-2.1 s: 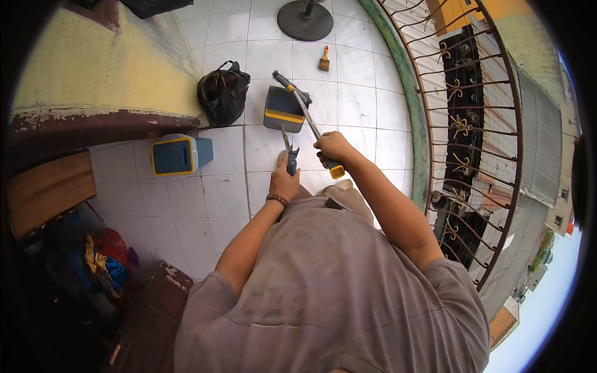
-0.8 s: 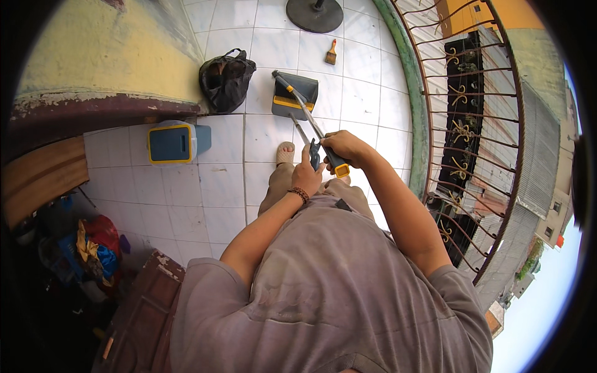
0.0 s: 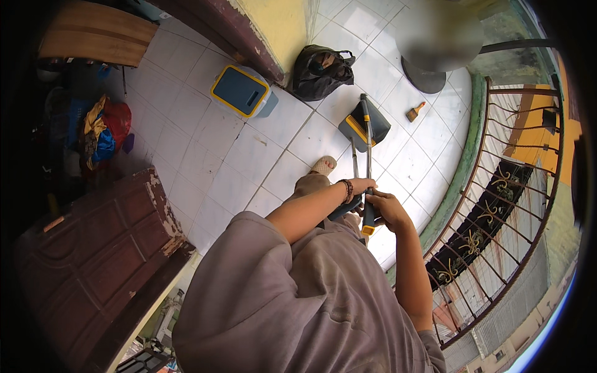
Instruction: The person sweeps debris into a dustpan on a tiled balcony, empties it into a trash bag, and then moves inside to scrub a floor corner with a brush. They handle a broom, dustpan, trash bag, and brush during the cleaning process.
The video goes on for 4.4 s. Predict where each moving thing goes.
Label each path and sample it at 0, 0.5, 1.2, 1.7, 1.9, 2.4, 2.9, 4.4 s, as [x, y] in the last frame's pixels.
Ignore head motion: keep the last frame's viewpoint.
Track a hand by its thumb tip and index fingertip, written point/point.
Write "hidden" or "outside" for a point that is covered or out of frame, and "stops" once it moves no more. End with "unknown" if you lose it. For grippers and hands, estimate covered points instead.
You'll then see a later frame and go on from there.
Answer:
grey and yellow broom: [368, 145] [365, 135] [231, 172] [169, 119] [170, 112] [172, 116] stops
long-handled grey dustpan: [360, 129] [358, 131] [269, 168] [207, 137] [207, 120] [212, 117] stops
left hand: [377, 185]/[372, 197] [380, 167]/[376, 180] [182, 204]/[207, 218] [123, 135]/[137, 142] [133, 127]/[147, 125] [145, 144]/[150, 139] [41, 183]/[68, 81] [460, 72]/[451, 76]
right hand: [369, 195]/[365, 197] [407, 230]/[408, 226] [436, 184]/[433, 182] [390, 203]/[390, 200] [385, 210]/[387, 206] [261, 146]/[278, 118] [267, 108]/[270, 104] [426, 164]/[413, 172]

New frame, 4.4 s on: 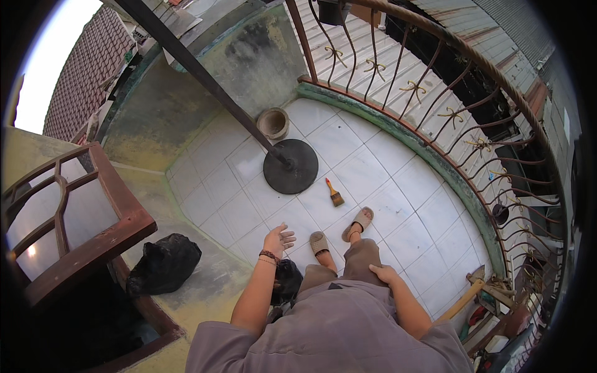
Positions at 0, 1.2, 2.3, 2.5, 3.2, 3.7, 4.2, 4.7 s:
orange-handled paintbrush: [334, 194] [372, 203] [416, 135] [406, 109] [485, 168] [493, 287] [492, 312] outside
metal putty scraper: hidden hidden [185, 37] [214, 30] [463, 69] [506, 226] [508, 297] [470, 362]
left hand: [283, 222]/[289, 225] [324, 225]/[317, 219] [187, 38]/[179, 44] [186, 23]/[179, 26] [467, 72]/[463, 76] [507, 229]/[503, 234] [508, 299]/[499, 306] [469, 365]/[462, 362]
right hand: [373, 266]/[379, 267] [369, 215]/[376, 215] [410, 151]/[421, 157] [397, 123]/[406, 130] [469, 174]/[468, 186] [489, 263]/[485, 273] [489, 305]/[480, 317] [450, 369]/outside

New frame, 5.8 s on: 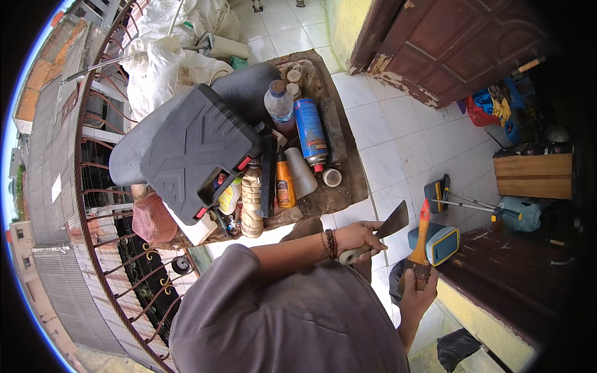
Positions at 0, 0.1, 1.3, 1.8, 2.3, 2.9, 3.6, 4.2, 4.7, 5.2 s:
orange-handled paintbrush: [420, 250] [433, 253] [482, 258] [463, 258] [458, 250] [424, 231] [380, 214] [347, 198] [339, 196] [339, 196]
metal putty scraper: [378, 233] [377, 230] [422, 229] [435, 247] [413, 234] [395, 224] [365, 218] [363, 216] [357, 205] [406, 216]
left hand: [384, 246]/[392, 236] [382, 245]/[392, 232] [429, 244]/[434, 224] [440, 259]/[442, 240] [421, 248]/[419, 223] [402, 237]/[407, 221] [373, 230]/[375, 215] [365, 229]/[353, 231] [356, 222]/[344, 216] [345, 241]/[336, 238]
right hand: [410, 273]/[424, 264] [410, 268]/[425, 261] [462, 264]/[474, 259] [458, 272]/[468, 264] [451, 267]/[462, 260] [426, 250]/[436, 241] [384, 224]/[383, 226] [346, 214]/[343, 211] [371, 199]/[353, 203] [414, 205]/[406, 207]

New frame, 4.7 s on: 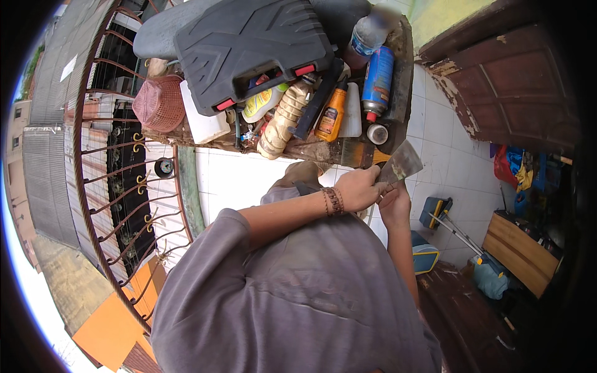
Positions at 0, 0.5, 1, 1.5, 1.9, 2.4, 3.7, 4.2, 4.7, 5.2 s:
metal putty scraper: [392, 173] [423, 211] [408, 230] [396, 243] [382, 246] [384, 243] [381, 251] [376, 249] [384, 244] [383, 245]
long flat black bar: [318, 99] [318, 99] [318, 99] [321, 94] [320, 94] [319, 95] [335, 26] [350, 49] stops
orange bottle with black nozzle: [332, 113] [332, 113] [332, 113] [332, 113] [332, 113] [332, 113] [332, 113] [316, 130] [292, 112] [287, 99]
left hand: [388, 189]/[376, 179] [369, 203]/[359, 196] [309, 143]/[291, 128] [296, 121]/[287, 115] [294, 120]/[286, 117] [309, 127]/[292, 118] [345, 46]/[310, 50] [319, 141]/[302, 113] [307, 126]/[295, 113] [302, 116]/[289, 103]
right hand: [406, 175]/[386, 171] [436, 205]/[426, 202] [378, 260]/[379, 264] [393, 241]/[390, 246] [378, 248]/[376, 253] [381, 242]/[379, 248] [379, 248]/[374, 254] [373, 248]/[371, 253] [381, 243]/[379, 248] [381, 244]/[378, 250]

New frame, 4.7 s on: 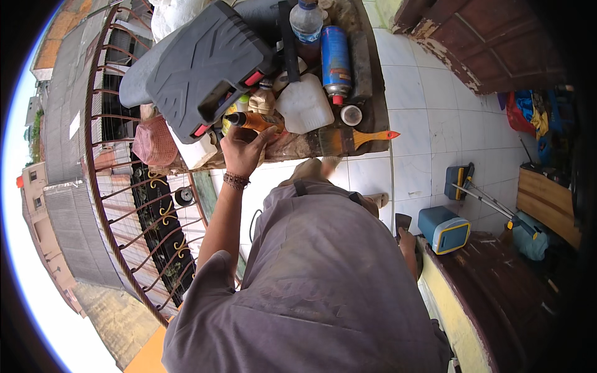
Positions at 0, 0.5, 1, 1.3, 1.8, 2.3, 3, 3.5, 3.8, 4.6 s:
metal putty scraper: [403, 227] [404, 228] [407, 223] [409, 221] [413, 219] [406, 230] [407, 228] [410, 226] [414, 227] [429, 224]
orange bottle with black nozzle: [252, 121] [236, 115] [173, 108] [195, 132] [267, 119] [265, 120] [263, 141] [265, 128] [272, 124] [270, 121]
left hand: [272, 129]/[259, 121] [258, 123]/[246, 114] [195, 103]/[187, 103] [217, 133]/[202, 131] [282, 131]/[267, 113] [282, 133]/[267, 116] [284, 145]/[254, 131] [280, 130]/[261, 127] [283, 123]/[263, 124] [342, 187]/[324, 179]
right hand: [400, 226]/[399, 232] [400, 228]/[399, 234] [401, 227]/[405, 231] [403, 230]/[406, 230] [411, 223]/[410, 225] [402, 232]/[401, 237] [403, 231]/[403, 235] [406, 229]/[406, 234] [411, 229]/[411, 234] [425, 229]/[424, 233]

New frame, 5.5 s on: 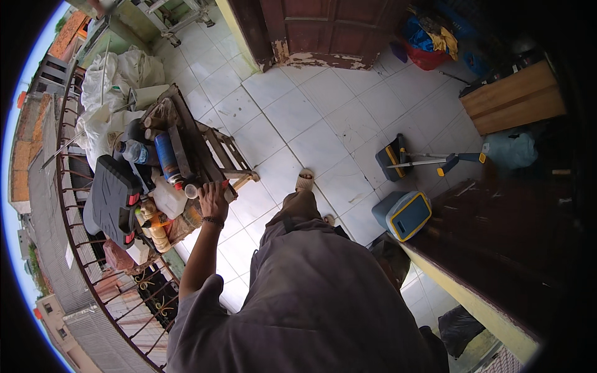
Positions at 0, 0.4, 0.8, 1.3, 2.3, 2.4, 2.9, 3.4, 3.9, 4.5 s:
orange-handled paintbrush: [213, 198] [217, 191] [265, 93] [294, 40] [420, 43] [430, 37] [448, 24] [463, 15] [475, 8] [465, 17]
metal putty scraper: hidden hidden [372, 175] [411, 148] [461, 111] [467, 109] [489, 84] [469, 28] [473, 9] [461, 8]
left hand: [221, 191]/[220, 183] [224, 188]/[228, 173] [260, 69]/[271, 73] [308, 26]/[295, 39] [443, 57]/[435, 57] [450, 47]/[442, 49] [474, 36]/[470, 38] [487, 27]/[486, 24] [478, 16]/[475, 17] [463, 25]/[459, 22]
right hand: [373, 260]/[374, 259] [358, 241]/[356, 240] [367, 182]/[371, 178] [374, 128]/[377, 130] [459, 110]/[458, 114] [468, 109]/[466, 113] [488, 87]/[491, 89] [472, 31]/[468, 29] [473, 11]/[469, 10] [463, 18]/[462, 17]

